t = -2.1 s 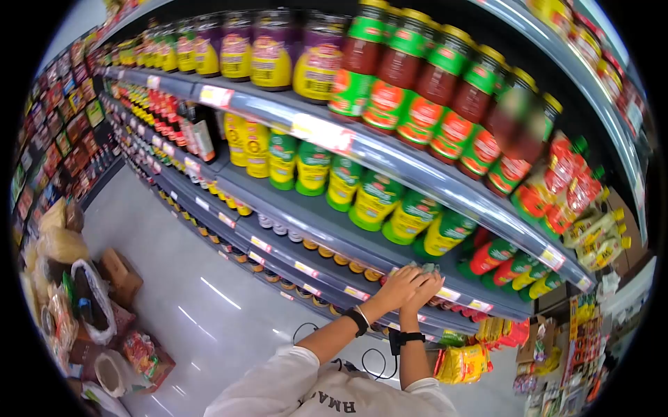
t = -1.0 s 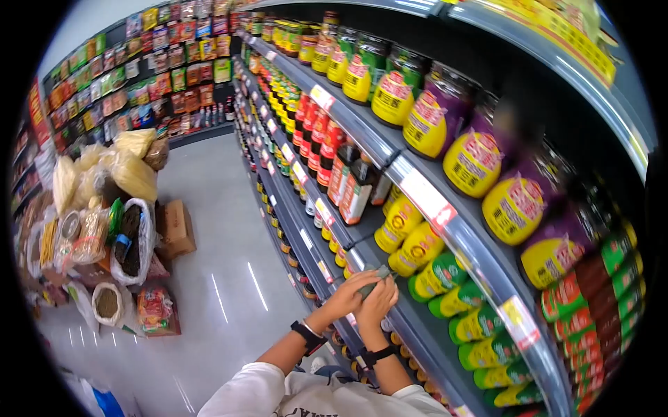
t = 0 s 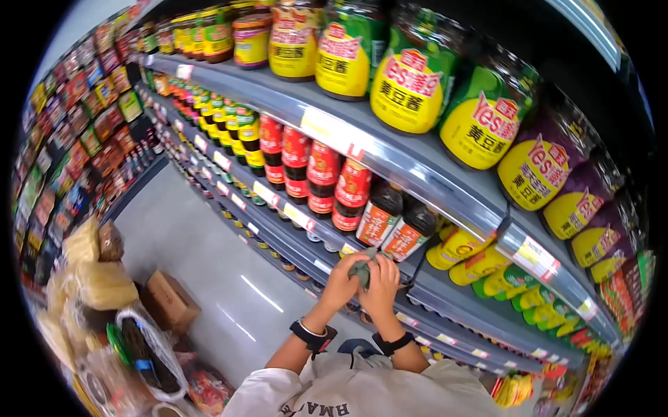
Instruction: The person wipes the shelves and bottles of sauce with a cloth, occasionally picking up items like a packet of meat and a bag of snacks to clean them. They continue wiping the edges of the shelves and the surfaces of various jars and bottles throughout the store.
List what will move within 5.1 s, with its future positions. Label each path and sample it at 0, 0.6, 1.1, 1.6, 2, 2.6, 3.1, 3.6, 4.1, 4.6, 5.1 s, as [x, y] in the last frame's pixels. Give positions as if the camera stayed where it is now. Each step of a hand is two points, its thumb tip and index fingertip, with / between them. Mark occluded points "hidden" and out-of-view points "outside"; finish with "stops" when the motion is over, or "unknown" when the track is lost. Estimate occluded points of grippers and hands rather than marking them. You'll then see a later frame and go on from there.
gray-green cloth: [361, 271] [367, 268] [370, 267] [407, 281] [402, 277] [399, 277] [416, 286] [422, 305] [383, 323] [375, 314] [371, 304]
left hand: [357, 279]/[369, 261] [360, 275]/[363, 236] [368, 283]/[362, 248] [394, 293]/[388, 250] [390, 286]/[378, 245] [391, 288]/[385, 245] [401, 295]/[399, 252] [407, 311]/[420, 283] [365, 325]/[388, 313] [356, 319]/[379, 305] [347, 308]/[370, 292]
right hand: [364, 283]/[375, 264] [372, 286]/[374, 266] [382, 290]/[379, 274] [408, 302]/[409, 285] [403, 294]/[424, 251] [403, 293]/[422, 252] [415, 300]/[441, 266] [434, 313]/[436, 282] [407, 245]/[431, 220] [409, 250]/[429, 229] [403, 249]/[425, 227]

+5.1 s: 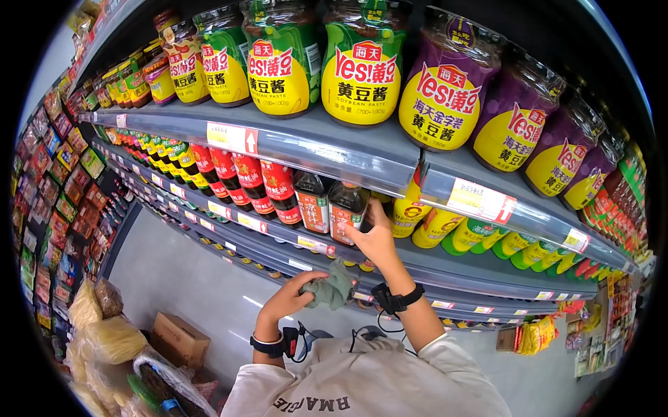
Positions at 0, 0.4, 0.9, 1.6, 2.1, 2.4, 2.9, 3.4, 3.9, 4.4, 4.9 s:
gray-green cloth: [331, 288] [318, 286] [325, 273] [338, 267] [364, 253] [345, 258] [331, 267] [401, 267] [475, 281] [522, 289] [531, 284]
dark sauce bottle with orange label: [347, 215] [352, 209] [356, 204] [350, 204] [353, 205] [353, 205] [353, 205] [353, 205] hidden hidden hidden
left hand: [309, 298]/[325, 276] [300, 297]/[315, 275] [305, 287]/[319, 263] [318, 281]/[330, 258] [344, 266]/[353, 242] [323, 260]/[322, 248] [320, 271]/[321, 256] [390, 272]/[397, 251] [469, 289]/[481, 272] [519, 298]/[529, 286] [534, 289]/[538, 277]
right hand: [341, 225]/[359, 198] [345, 215]/[369, 189] [351, 205]/[374, 182] [352, 210]/[374, 182] [381, 277]/[391, 253] [363, 277]/[371, 244] [352, 262]/[346, 241] [416, 275]/[415, 259] [470, 288]/[480, 273] [512, 295]/[519, 285] [516, 294]/[519, 289]

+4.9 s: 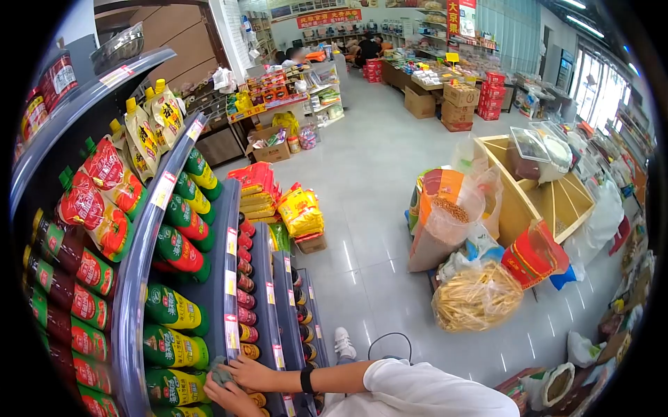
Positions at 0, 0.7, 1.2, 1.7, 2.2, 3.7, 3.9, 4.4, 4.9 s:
gray-green cloth: [221, 373] [222, 336] [220, 331] [217, 328] [221, 312] [278, 219] [311, 217] [393, 199] [372, 175]
left hand: [224, 383]/[209, 375] [225, 347]/[210, 339] [222, 340]/[209, 329] [222, 337]/[207, 327] [236, 329]/[217, 313] [273, 228]/[273, 213] [305, 218]/[308, 206] [395, 192]/[398, 187] [376, 163]/[379, 160]
right hand: [240, 381]/[234, 374] [238, 349]/[226, 338] [235, 341]/[222, 328] [234, 336]/[222, 324] [231, 312]/[217, 304] [284, 231]/[278, 216] [317, 231]/[316, 219] [388, 210]/[389, 203] [369, 190]/[368, 186]

